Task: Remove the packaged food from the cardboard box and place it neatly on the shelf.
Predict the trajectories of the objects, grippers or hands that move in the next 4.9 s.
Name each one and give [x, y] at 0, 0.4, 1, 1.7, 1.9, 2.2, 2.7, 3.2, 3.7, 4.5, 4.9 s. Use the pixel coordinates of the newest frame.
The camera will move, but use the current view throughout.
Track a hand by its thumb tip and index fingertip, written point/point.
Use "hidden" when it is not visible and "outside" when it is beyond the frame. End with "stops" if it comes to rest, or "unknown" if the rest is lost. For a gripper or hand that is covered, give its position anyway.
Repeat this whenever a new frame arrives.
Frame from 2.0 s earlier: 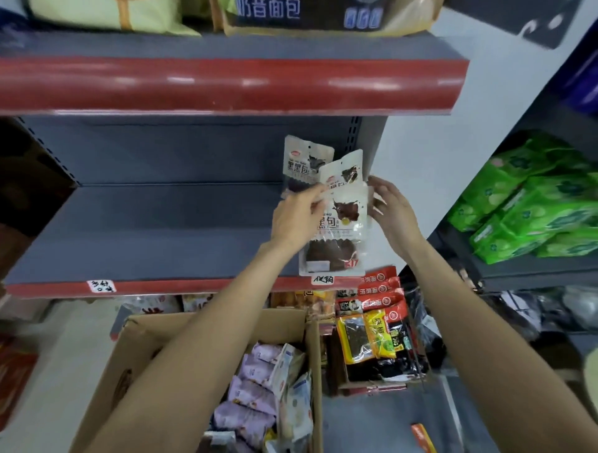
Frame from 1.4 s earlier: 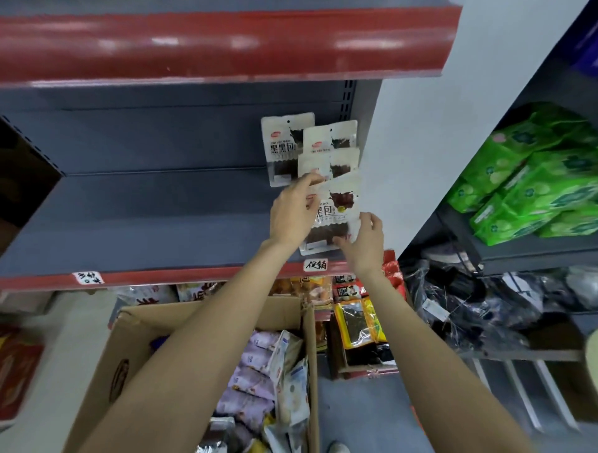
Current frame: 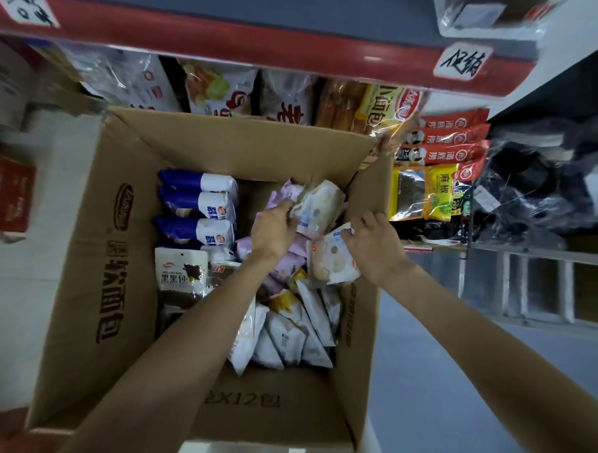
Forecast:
white and gold milk bread pack: [318, 209] [284, 208] [185, 145] outside outside outside outside outside stops
white and gold milk bread pack: [333, 257] [324, 253] [336, 150] outside outside outside outside stops
white and brown chocolate bread pack: [224, 280] [224, 280] [224, 280] [224, 280] [224, 280] [224, 280] [224, 280] [224, 280] [224, 280] [221, 294] [261, 245]
left hand: [293, 214]/[289, 204] [260, 210]/[255, 207] [125, 118]/[125, 111] outside outside outside outside outside [196, 269]/[189, 247] [171, 265]/[178, 246] [168, 255]/[166, 247]
right hand: [362, 246]/[351, 229] [341, 224]/[335, 222] [395, 96]/[393, 83] outside outside outside outside outside [262, 265]/[262, 254] [252, 291]/[241, 291] [291, 224]/[290, 229]

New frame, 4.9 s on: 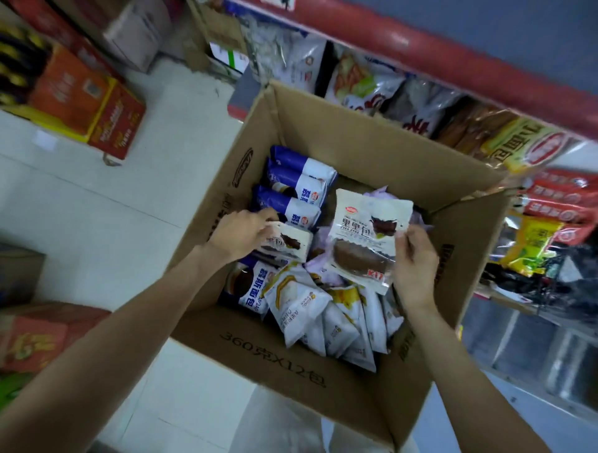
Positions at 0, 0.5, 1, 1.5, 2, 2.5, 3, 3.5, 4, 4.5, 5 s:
white and brown chocolate bread pack: [285, 243] [388, 132] outside outside outside outside stops
white and brown chocolate bread pack: [366, 240] [526, 189] outside outside outside outside stops
white and yellow toast pack: [296, 301] [296, 301] [296, 301] [296, 301] [296, 301] [296, 301] [296, 301] [296, 301] [298, 308] [285, 292] [285, 241]
white and yellow toast pack: [314, 334] [314, 334] [314, 334] [314, 334] [314, 334] [314, 334] [314, 334] [314, 334] [314, 334] [305, 318] [387, 284]
left hand: [276, 222]/[273, 214] [373, 105]/[373, 112] outside outside outside [554, 74]/[560, 51] [261, 259]/[269, 237] [272, 250]/[280, 230] [309, 304]/[326, 291] [281, 275]/[281, 271] [274, 209]/[276, 218]
right hand: [399, 230]/[395, 234] outside outside outside outside [561, 171]/[591, 124] [392, 303]/[382, 278] [324, 288]/[333, 277] [340, 321]/[354, 305] [318, 300]/[320, 296] [384, 289]/[392, 276]

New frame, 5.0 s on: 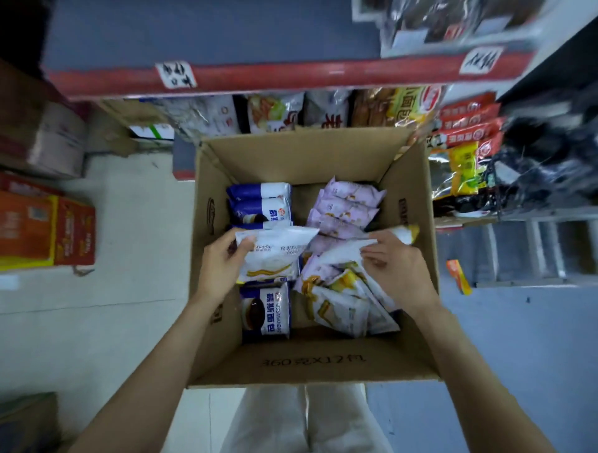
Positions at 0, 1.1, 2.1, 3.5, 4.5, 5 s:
white and yellow toast pack: [272, 252] outside outside hidden hidden hidden
white and yellow toast pack: [366, 250] [389, 70] outside outside stops
white and yellow toast pack: [367, 301] [367, 301] [367, 301] [367, 301] [352, 278] [298, 226]
white and yellow toast pack: hidden hidden hidden hidden [376, 259] [354, 229]
left hand: [253, 237]/[258, 243] outside outside [294, 157]/[301, 154] [339, 264]/[332, 263] [273, 223]/[269, 212]
right hand: [366, 256]/[367, 243] outside outside [351, 199]/[351, 184] [393, 272]/[387, 266] [376, 220]/[385, 215]

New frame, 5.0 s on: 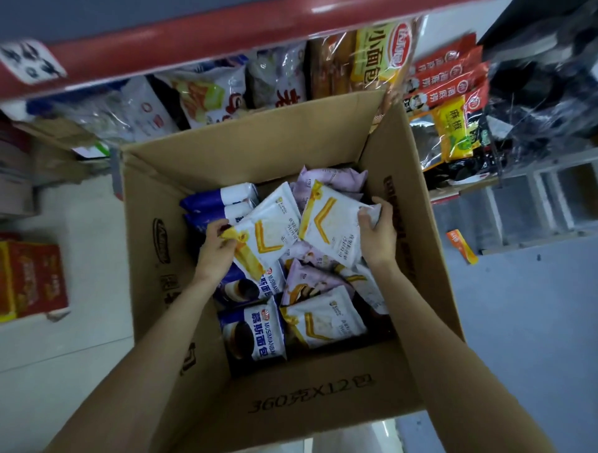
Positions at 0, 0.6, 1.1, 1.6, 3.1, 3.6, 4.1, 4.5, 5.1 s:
white and yellow toast pack: [265, 234] [250, 228] hidden hidden hidden hidden hidden hidden hidden
white and yellow toast pack: [336, 224] [339, 201] hidden hidden hidden hidden hidden hidden hidden
white and yellow toast pack: [323, 318] [323, 318] [323, 318] [323, 318] [323, 318] [338, 318] [276, 276] [157, 217] outside
white and yellow toast pack: [367, 285] [367, 285] [367, 285] [367, 285] [354, 266] [354, 272] [362, 247] [319, 172] outside
left hand: [237, 234]/[231, 222] [246, 232]/[224, 220] [22, 138]/[5, 119] outside [319, 295]/[313, 272] [325, 319]/[331, 288] [271, 279]/[251, 258] [157, 231]/[119, 204] outside
right hand: [360, 210]/[370, 201] [355, 222]/[371, 201] outside outside [352, 278]/[361, 242] [373, 296]/[358, 257] [367, 247]/[379, 225] [337, 191]/[352, 131] unknown

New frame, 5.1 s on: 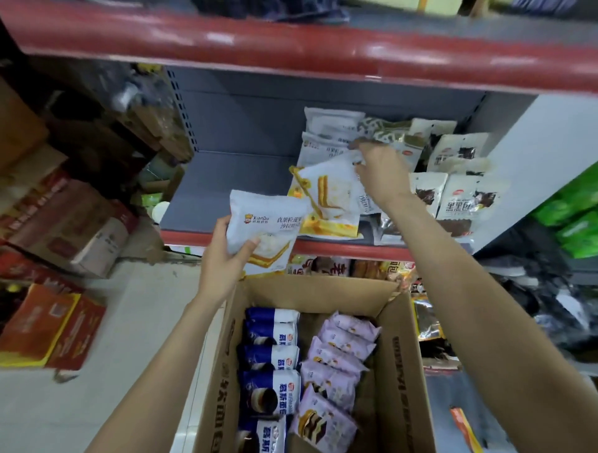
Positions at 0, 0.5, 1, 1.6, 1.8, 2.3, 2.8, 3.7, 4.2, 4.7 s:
white and yellow toast pack: [266, 232] [322, 198] [313, 197] [326, 199] [329, 201] stops
white and yellow toast pack: [335, 187] [345, 159] [334, 157] stops
purple mousse bread pack: [323, 422] [323, 422] [323, 422] [323, 422] [323, 422] [323, 422] [323, 422] [335, 422] [379, 395] [360, 353]
purple mousse bread pack: [336, 358] [336, 358] [336, 358] [336, 358] [336, 358] [336, 358] [336, 358] [338, 358] [348, 344] [254, 307]
left hand: [257, 236]/[243, 220] [321, 189]/[310, 175] [305, 190]/[299, 176] [326, 207]/[303, 185] [333, 220]/[298, 185] [288, 303]/[287, 293] [281, 392]/[279, 366] [313, 375]/[326, 354] [332, 362]/[320, 346] [237, 319]/[233, 322]
right hand: [368, 162]/[352, 141] [341, 164]/[359, 135] [340, 217]/[360, 197] [344, 233]/[363, 200] [338, 253]/[358, 219] [342, 346]/[335, 336] [328, 405]/[333, 382] [344, 432]/[356, 414] [386, 403]/[402, 382] [369, 334]/[392, 332]

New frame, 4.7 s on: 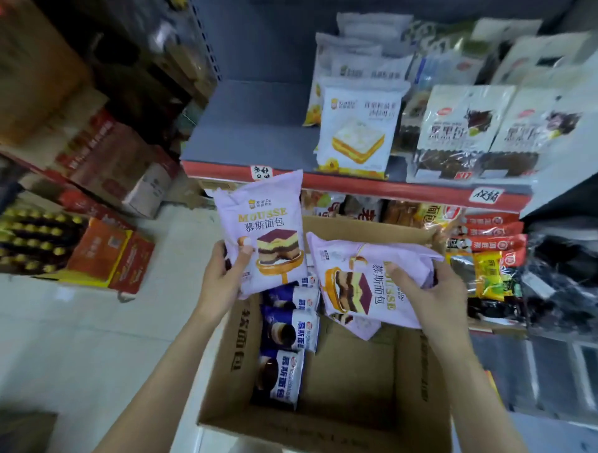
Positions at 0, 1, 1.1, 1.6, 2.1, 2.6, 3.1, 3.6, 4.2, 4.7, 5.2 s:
purple mousse bread pack: [369, 282] [260, 109] [265, 105] [267, 85] [277, 75] [280, 69] stops
purple mousse bread pack: [264, 234] [248, 67] [257, 61] [284, 28] stops
purple mousse bread pack: [357, 324] [357, 324] [357, 324] [357, 324] [357, 324] [357, 324] [357, 324] [356, 315] [366, 314] [341, 276] [266, 121]
purple mousse bread pack: [366, 285] [366, 285] [366, 285] [366, 285] [366, 285] [366, 285] [366, 285] [378, 295] [378, 289] [316, 227] [237, 83]
left hand: [249, 246]/[246, 250] [242, 77]/[234, 76] [251, 73]/[241, 71] [234, 42]/[244, 40] [276, 97]/[257, 56] [297, 198]/[305, 198] [349, 295]/[358, 273] [372, 297]/[371, 282] [370, 299]/[366, 278] [306, 235]/[300, 222] [236, 95]/[229, 84]
right hand: [384, 269]/[411, 268] [261, 112]/[263, 90] [262, 110]/[265, 81] [279, 86]/[280, 57] [294, 99]/[296, 66] [333, 245]/[333, 245] [363, 321]/[391, 311] [355, 319]/[372, 322] [371, 321]/[383, 319] [357, 295]/[361, 287] [328, 150]/[331, 146]

